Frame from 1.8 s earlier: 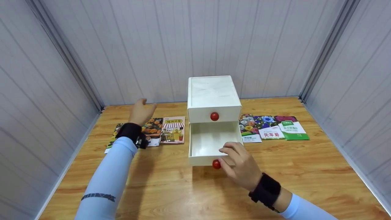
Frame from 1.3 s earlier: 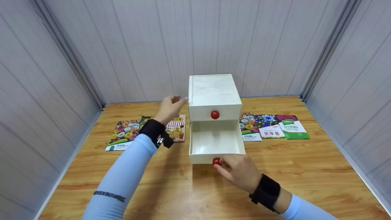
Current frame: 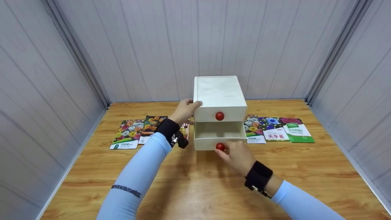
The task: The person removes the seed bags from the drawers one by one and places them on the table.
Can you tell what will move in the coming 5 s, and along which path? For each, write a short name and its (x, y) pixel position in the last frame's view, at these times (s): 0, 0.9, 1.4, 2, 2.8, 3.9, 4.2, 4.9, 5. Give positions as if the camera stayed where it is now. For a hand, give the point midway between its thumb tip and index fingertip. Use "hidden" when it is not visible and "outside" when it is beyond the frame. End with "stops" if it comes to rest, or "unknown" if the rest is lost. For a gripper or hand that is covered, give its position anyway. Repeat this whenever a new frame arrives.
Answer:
white drawer with red knob: (220, 137) (218, 129) stops
white drawer with red knob: hidden (212, 140) (212, 140) (211, 140) (211, 140) (216, 146) (218, 149) (220, 157) (220, 156)
right hand: (218, 151) (217, 135) (217, 137) (216, 142) (216, 142) (217, 156) (217, 161) (219, 173) (218, 173)

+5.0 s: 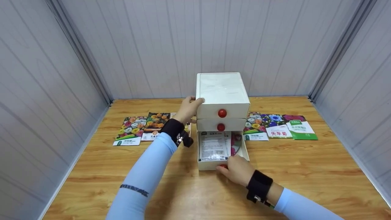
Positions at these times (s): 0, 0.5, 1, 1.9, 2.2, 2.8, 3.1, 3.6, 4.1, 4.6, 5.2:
purple flower seed packet: (214, 147) (214, 147) (214, 147) (215, 149) (217, 150) (218, 149) (218, 148) (219, 146) (222, 144) (223, 141) (218, 135)
left hand: (199, 98) (198, 98) (192, 100) (208, 132) (211, 138) (212, 140) (213, 142) (218, 152) (216, 151) (212, 143) (205, 135)
right hand: (221, 170) (224, 164) (227, 135) (225, 137) (224, 140) (221, 142) (221, 142) (223, 140) (222, 140) (224, 136) (224, 143)

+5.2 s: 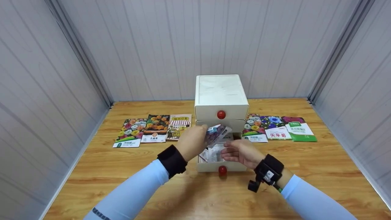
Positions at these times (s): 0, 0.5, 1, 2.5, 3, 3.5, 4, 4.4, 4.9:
purple flower seed packet: (216, 135) (216, 128) (222, 130) (197, 140) (175, 136) (170, 149) (177, 157) stops
left hand: (204, 136) (202, 130) (211, 137) (194, 137) (171, 133) (166, 144) (172, 153) (170, 155) (167, 156)
right hand: (223, 144) (220, 146) (230, 132) (222, 144) (220, 159) stops

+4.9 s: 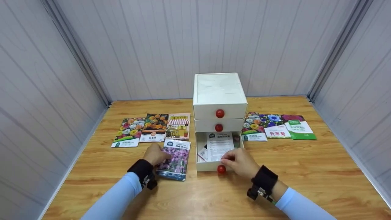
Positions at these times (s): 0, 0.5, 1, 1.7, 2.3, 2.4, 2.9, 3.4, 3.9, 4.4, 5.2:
left hand: (166, 156) (165, 156) (193, 142) (208, 143) (210, 143) (210, 143) (209, 143) (208, 143) (209, 147) (205, 145) (207, 156)
right hand: (219, 161) (219, 161) (219, 160) (219, 160) (222, 151) (223, 149) (222, 150) (221, 149) (221, 146) (223, 143) (225, 149)

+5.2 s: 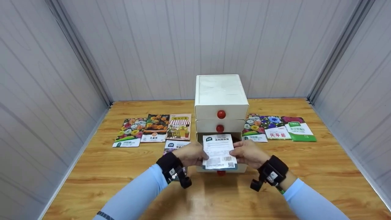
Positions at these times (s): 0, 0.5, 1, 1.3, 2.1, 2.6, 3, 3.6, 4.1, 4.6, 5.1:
red and pink mixed flower seed packet: (219, 152) (224, 155) (229, 149) (234, 142) (230, 143) (226, 146) (223, 161) (224, 158) (224, 144) (209, 135) (181, 128)
left hand: (208, 157) (214, 160) (212, 149) (213, 142) (219, 140) (211, 143) (209, 152) (210, 147) (216, 147) (201, 139) (173, 132)
right hand: (226, 150) (226, 154) (231, 149) (237, 143) (233, 147) (225, 155) (231, 149) (233, 157) (232, 147) (230, 146) (225, 156)

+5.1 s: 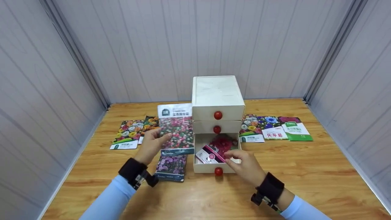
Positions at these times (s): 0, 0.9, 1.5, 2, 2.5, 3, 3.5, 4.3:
red and pink mixed flower seed packet: (177, 129) (145, 147) (147, 158) (147, 160) stops
left hand: (170, 133) (139, 148) (139, 161) (136, 164) (136, 165) (158, 145) (189, 140) (209, 150)

